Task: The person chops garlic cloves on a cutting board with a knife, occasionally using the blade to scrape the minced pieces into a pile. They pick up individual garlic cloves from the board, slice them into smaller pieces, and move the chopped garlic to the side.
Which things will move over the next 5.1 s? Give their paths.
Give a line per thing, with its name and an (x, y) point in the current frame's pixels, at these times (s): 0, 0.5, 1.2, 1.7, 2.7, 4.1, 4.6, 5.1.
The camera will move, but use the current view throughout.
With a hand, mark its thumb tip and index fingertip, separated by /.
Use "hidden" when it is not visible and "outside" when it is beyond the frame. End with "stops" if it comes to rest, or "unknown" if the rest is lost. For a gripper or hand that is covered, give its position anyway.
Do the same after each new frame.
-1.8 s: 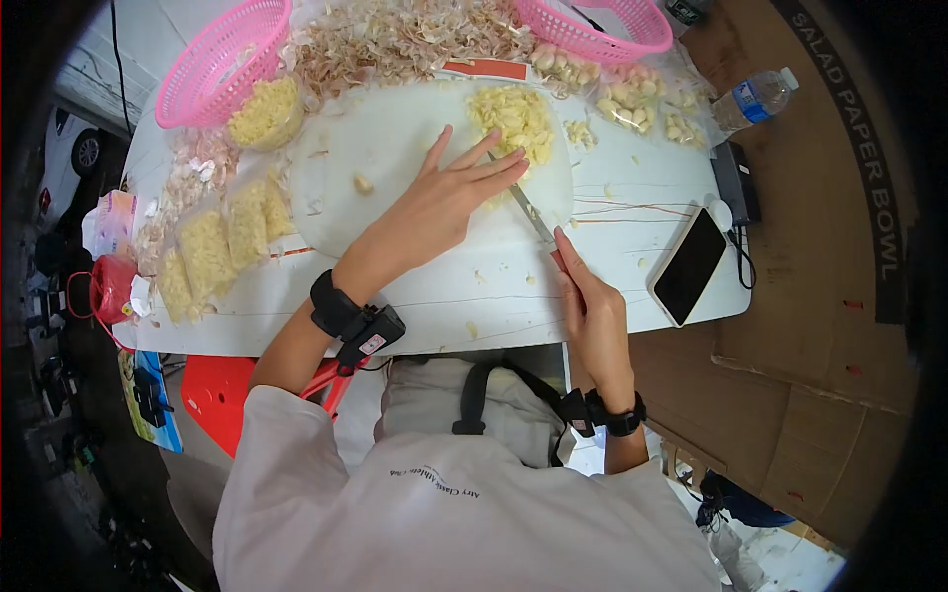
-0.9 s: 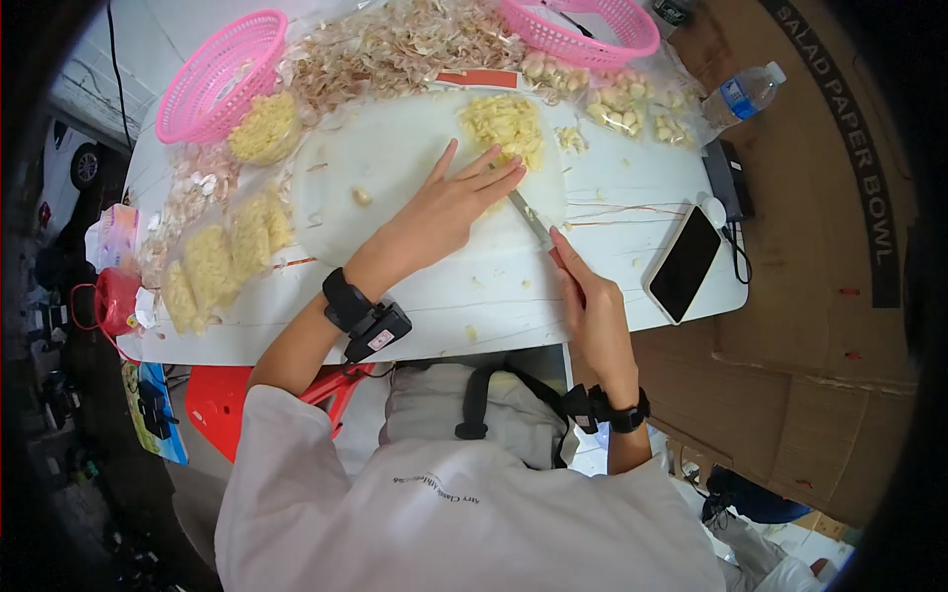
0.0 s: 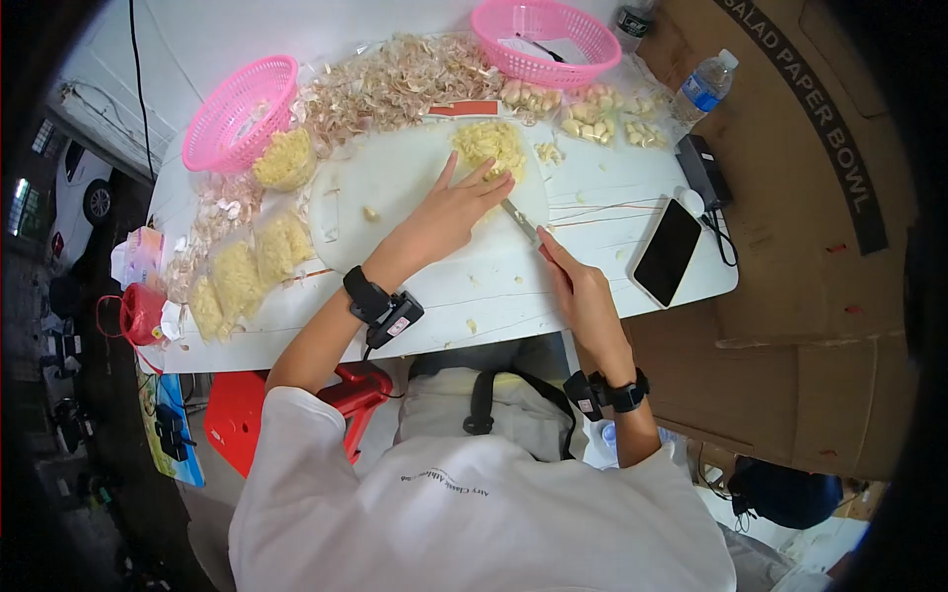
red-handled knife: (532, 234) (481, 261) (538, 229) (548, 215) (522, 230) (523, 225) (517, 233) (487, 254)
peeled garlic clove: (370, 213) (370, 214) (369, 215) (417, 219) (439, 206) (433, 208) (436, 211) (442, 214)
small bunch of garlic slices: (487, 216) (487, 216) (492, 177) (501, 176) hidden hidden hidden hidden
left hand: (454, 214)/(514, 181) (368, 187)/(403, 118) (366, 228)/(366, 209) (416, 228)/(425, 209) (435, 221)/(431, 210) (433, 220)/(432, 208) (434, 221)/(432, 208) (441, 220)/(438, 207)
right hand: (554, 268)/(545, 226) (512, 292)/(494, 255) (562, 260)/(548, 218) (564, 248)/(559, 202) (542, 259)/(530, 215) (543, 264)/(535, 221) (536, 269)/(528, 223) (508, 290)/(496, 242)

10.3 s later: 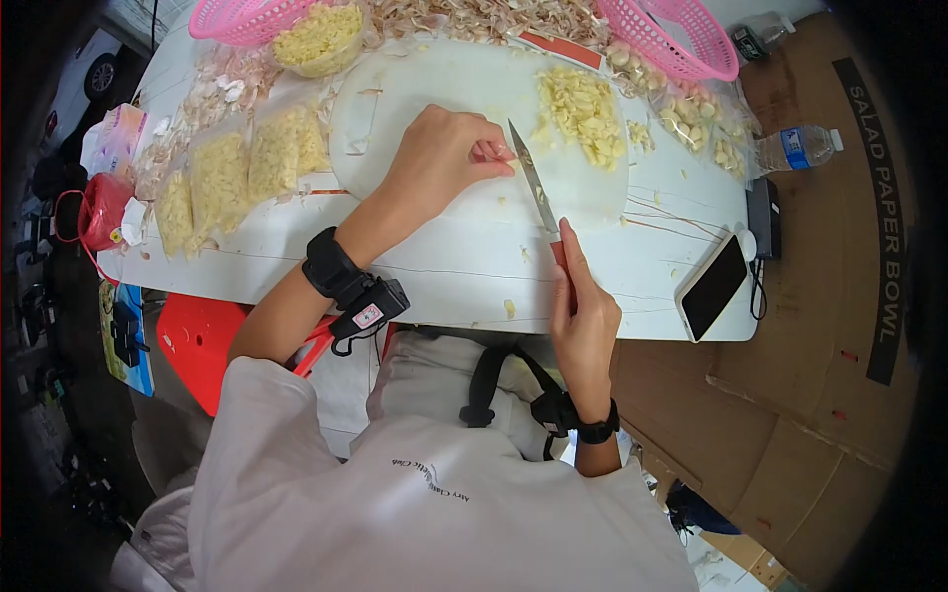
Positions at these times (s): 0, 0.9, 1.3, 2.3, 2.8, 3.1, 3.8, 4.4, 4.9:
red-handled knife: (551, 226) (547, 221) (542, 221) (552, 217) (586, 222) (567, 231) stops
left hand: (506, 170)/(499, 158) (508, 171)/(498, 156) (506, 171)/(498, 157) (505, 169)/(496, 157) (506, 171)/(495, 159) (509, 173)/(498, 161) (509, 172)/(521, 140) (505, 170)/(520, 137) (506, 169)/(499, 154)
right hand: (560, 270)/(570, 217) (556, 267)/(565, 215) (551, 269)/(558, 215) (564, 257)/(569, 210) (597, 261)/(601, 216) (578, 275)/(584, 222) stops

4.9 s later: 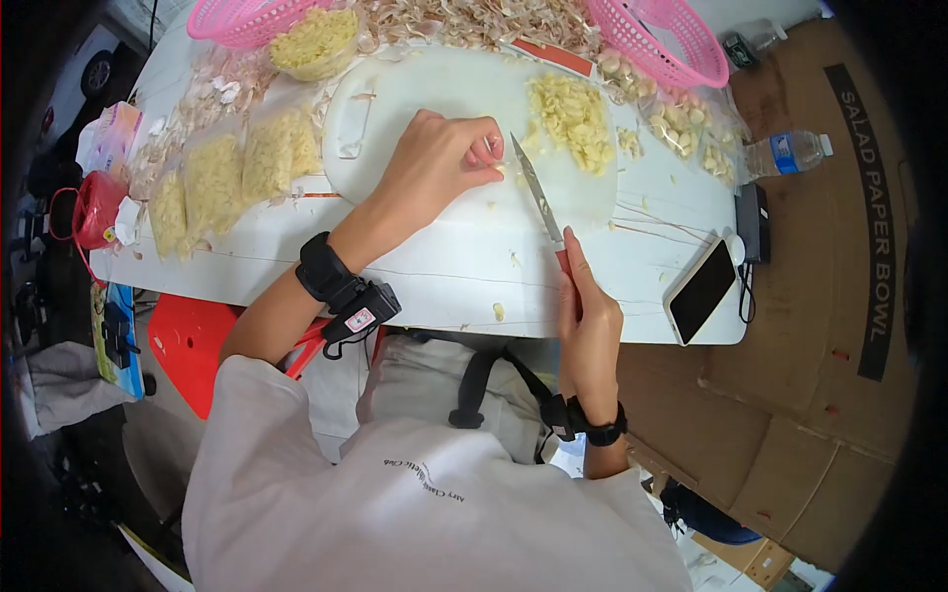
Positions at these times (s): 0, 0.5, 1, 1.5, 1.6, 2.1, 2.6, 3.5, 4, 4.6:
red-handled knife: (554, 235) (546, 236) (541, 226) (535, 226) (532, 225) (524, 215) (549, 226) (538, 240) (538, 247) (529, 244)
right hand: (564, 278)/(572, 229) (559, 279)/(562, 231) (551, 267)/(559, 215) (543, 270)/(552, 215) (539, 269)/(551, 214) (529, 261)/(539, 202) (557, 269)/(566, 218) (545, 284)/(556, 230) (541, 295)/(554, 239) (534, 301)/(543, 243)

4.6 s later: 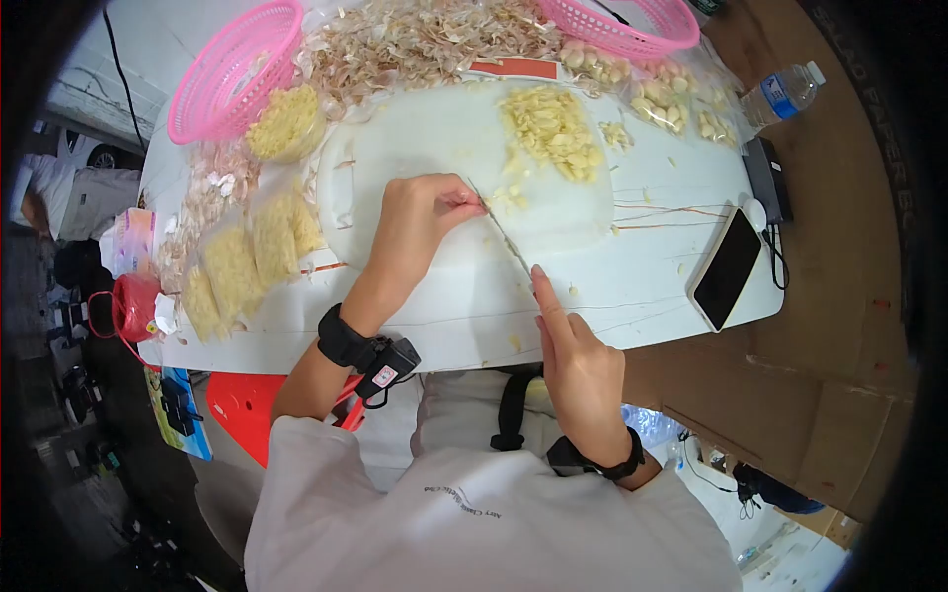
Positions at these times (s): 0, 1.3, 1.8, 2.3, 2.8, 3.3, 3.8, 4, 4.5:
red-handled knife: (527, 274) (526, 272) (525, 264) (529, 272) (527, 272) (511, 236) (537, 275) (538, 277) (511, 246)
right hand: (546, 326)/(538, 271) (551, 341)/(540, 276) (544, 329)/(542, 259) (554, 344)/(547, 273) (553, 342)/(543, 277) (537, 309)/(528, 242) (550, 321)/(551, 268) (549, 320)/(549, 266) (531, 290)/(520, 235)

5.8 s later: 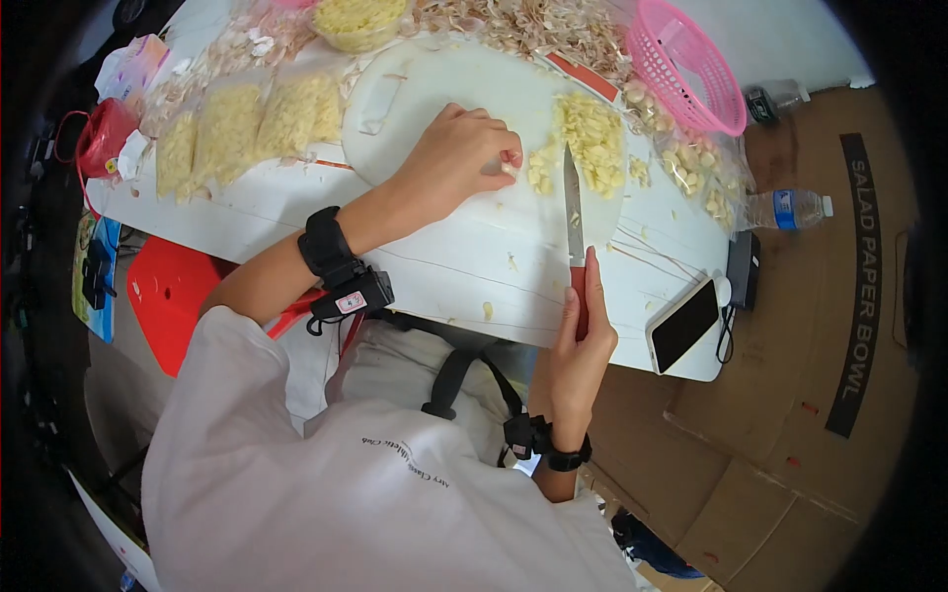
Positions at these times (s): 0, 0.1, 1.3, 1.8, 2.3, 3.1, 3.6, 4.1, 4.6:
red-handled knife: (576, 249) (574, 250) (535, 246) (567, 251) (541, 251) (519, 243) (528, 246) (518, 239) (534, 241)
peeled garlic clove: (510, 169) (518, 168) (509, 158) (521, 193) (508, 167) stops
left hand: (509, 182)/(511, 166) (516, 181)/(514, 168) (502, 165)/(500, 155) (514, 200)/(515, 189) (505, 174)/(501, 161) (500, 172)/(490, 164) (503, 170)/(492, 162) (499, 166)/(486, 160) (497, 168)/(488, 155)
right hand: (575, 292)/(595, 247) (575, 294)/(593, 250) (534, 291)/(553, 244) (561, 294)/(585, 249) (538, 297)/(561, 246) (514, 288)/(536, 237) (524, 292)/(547, 240) (510, 284)/(537, 231) (531, 285)/(556, 235)

